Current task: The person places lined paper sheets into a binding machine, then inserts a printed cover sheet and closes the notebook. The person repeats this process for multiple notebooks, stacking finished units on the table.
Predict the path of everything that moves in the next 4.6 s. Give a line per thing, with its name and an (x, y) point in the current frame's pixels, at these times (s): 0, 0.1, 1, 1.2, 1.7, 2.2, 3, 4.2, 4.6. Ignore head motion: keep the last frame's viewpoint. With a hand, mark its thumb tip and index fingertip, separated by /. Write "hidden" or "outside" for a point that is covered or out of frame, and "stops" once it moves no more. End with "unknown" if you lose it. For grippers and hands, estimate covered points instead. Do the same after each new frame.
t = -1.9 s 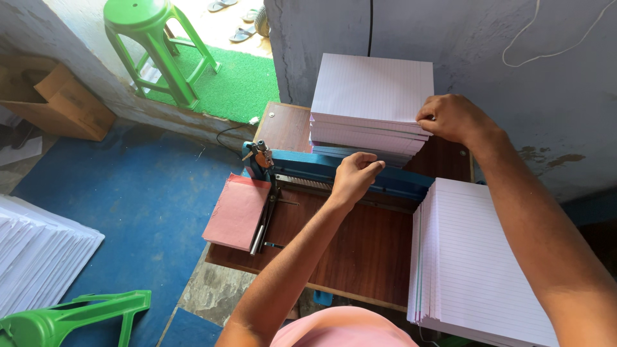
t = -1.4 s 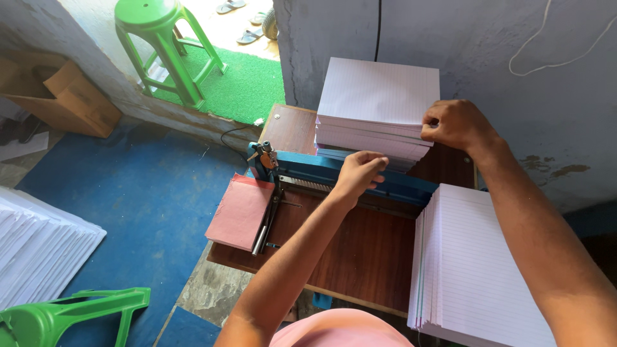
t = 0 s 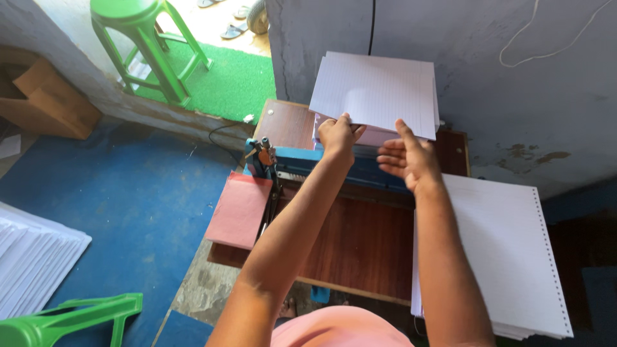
bunch of white lined sheets: (374, 93) (369, 105) (336, 209) (326, 234) (332, 217) (326, 213) stops
left hand: (345, 113)/(352, 118) (340, 122)/(348, 126) (305, 235)/(314, 238) (302, 252)/(308, 259) (310, 231)/(318, 235) (306, 223)/(314, 228) (309, 223)/(308, 232) (308, 222)/(307, 232) (303, 228)/(308, 228)
right hand: (401, 124)/(390, 145) (404, 133)/(383, 146) (368, 249)/(366, 247) (360, 265)/(361, 264) (372, 246)/(375, 242) (367, 239)/(374, 231) (366, 236)/(372, 229) (368, 236)/(373, 231) (367, 232)/(366, 234)

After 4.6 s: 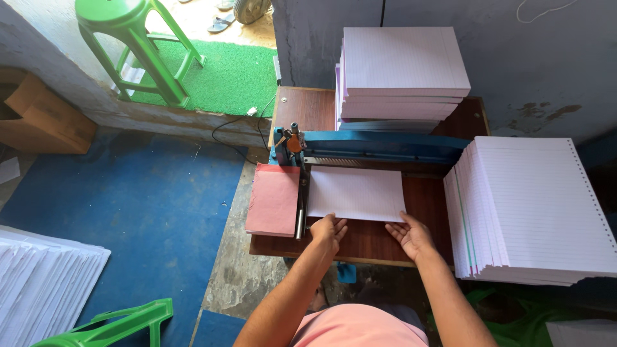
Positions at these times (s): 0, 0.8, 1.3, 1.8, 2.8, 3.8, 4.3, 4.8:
bunch of white lined sheets: (356, 194) (367, 197) (414, 166) (490, 166) (566, 200) (590, 180) stops
left hand: (333, 211)/(337, 212) (362, 216)/(365, 205) (365, 174)/(369, 172) (409, 157)/(408, 157) (478, 182)/(468, 182) (420, 117)/(410, 117) (319, 88)/(317, 80) (328, 95)/(335, 87)
right hand: (398, 206)/(396, 210) (404, 213)/(401, 215) (411, 185)/(415, 180) (508, 185)/(502, 176) (580, 226)/(583, 221) (503, 116)/(506, 99) (442, 100)/(436, 85) (448, 91)/(435, 86)

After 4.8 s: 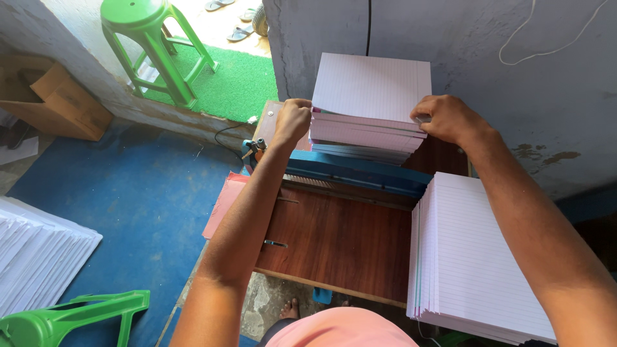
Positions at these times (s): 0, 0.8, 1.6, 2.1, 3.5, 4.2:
lined sheets with teal printed cover: (372, 88) (373, 86) (381, 82) stops
left hand: (304, 114)/(314, 106) (317, 102)/(321, 99) (329, 98)/(327, 91) (331, 98)/(327, 90) (323, 96)/(326, 97) (332, 88)/(337, 87)
right hand: (423, 124)/(412, 116) (394, 129)/(410, 116) (343, 115)/(342, 96) (345, 113)/(343, 97) (347, 111)/(347, 97) (348, 105)/(348, 99)

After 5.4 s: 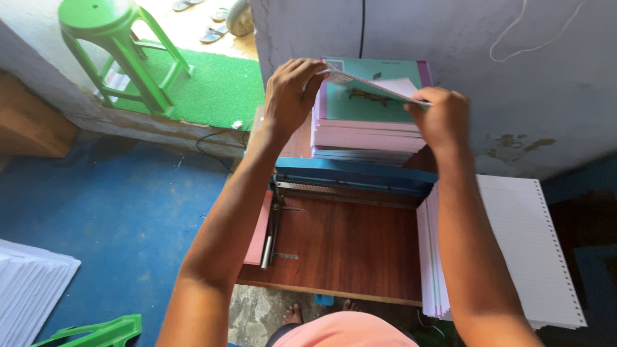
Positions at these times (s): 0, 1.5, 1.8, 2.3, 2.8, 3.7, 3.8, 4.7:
lined sheets with teal printed cover: (374, 87) (358, 226) (359, 224) (357, 225) (356, 224) (340, 251) (339, 249) (340, 222)
left hand: (326, 72)/(325, 66) (304, 221)/(309, 208) (303, 219)/(308, 212) (301, 219)/(307, 218) (300, 218)/(307, 214) (291, 261)/(297, 252) (294, 258)/(299, 248) (303, 225)/(303, 216)
right hand: (405, 102)/(412, 97) (409, 231)/(411, 212) (412, 228)/(406, 219) (416, 230)/(415, 223) (415, 231)/(413, 223) (392, 285)/(393, 276) (391, 283)/(391, 274) (384, 246)/(384, 239)

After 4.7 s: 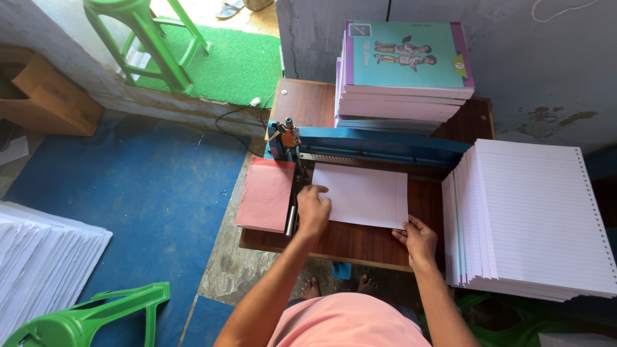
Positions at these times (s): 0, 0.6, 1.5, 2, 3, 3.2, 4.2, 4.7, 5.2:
left hand: (324, 198)/(323, 190) (337, 209)/(336, 210) (323, 209)/(329, 210) (332, 209)/(330, 212) (327, 208)/(325, 212) (326, 207)/(327, 214) (326, 206)/(328, 214) (323, 210)/(328, 209) (322, 212)/(325, 211)
right hand: (405, 220)/(405, 213) (400, 217)/(399, 211) (397, 217)/(398, 209) (399, 218)/(400, 210) (381, 227)/(397, 199) (382, 228)/(397, 200) (382, 229)/(399, 199) (380, 227)/(399, 197) (395, 210)/(393, 211)

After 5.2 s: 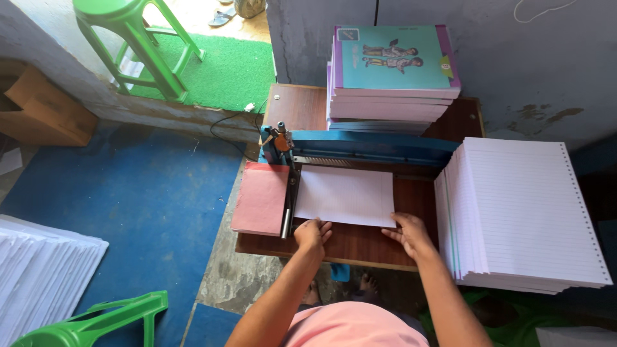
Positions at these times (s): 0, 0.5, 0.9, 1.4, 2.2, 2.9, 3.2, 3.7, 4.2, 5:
lined sheets with teal printed cover: (345, 196) (345, 202) (347, 201) (363, 175) (458, 179) (523, 206) (518, 209) (511, 211) stops
left hand: (318, 214)/(321, 214) (342, 244)/(334, 225) (345, 226)/(350, 213) (330, 180)/(336, 174) (412, 169)/(414, 167) (476, 188)/(467, 190) (474, 190)/(461, 180) (475, 196)/(459, 189) (452, 171)/(434, 160) (348, 118)/(339, 118)
right hand: (390, 210)/(388, 211) (391, 227)/(391, 229) (395, 225)/(395, 227) (391, 189)/(394, 177) (515, 197)/(512, 193) (575, 227)/(576, 221) (569, 231)/(577, 226) (559, 234)/(572, 225) (565, 167)/(580, 157) (402, 106)/(402, 83)

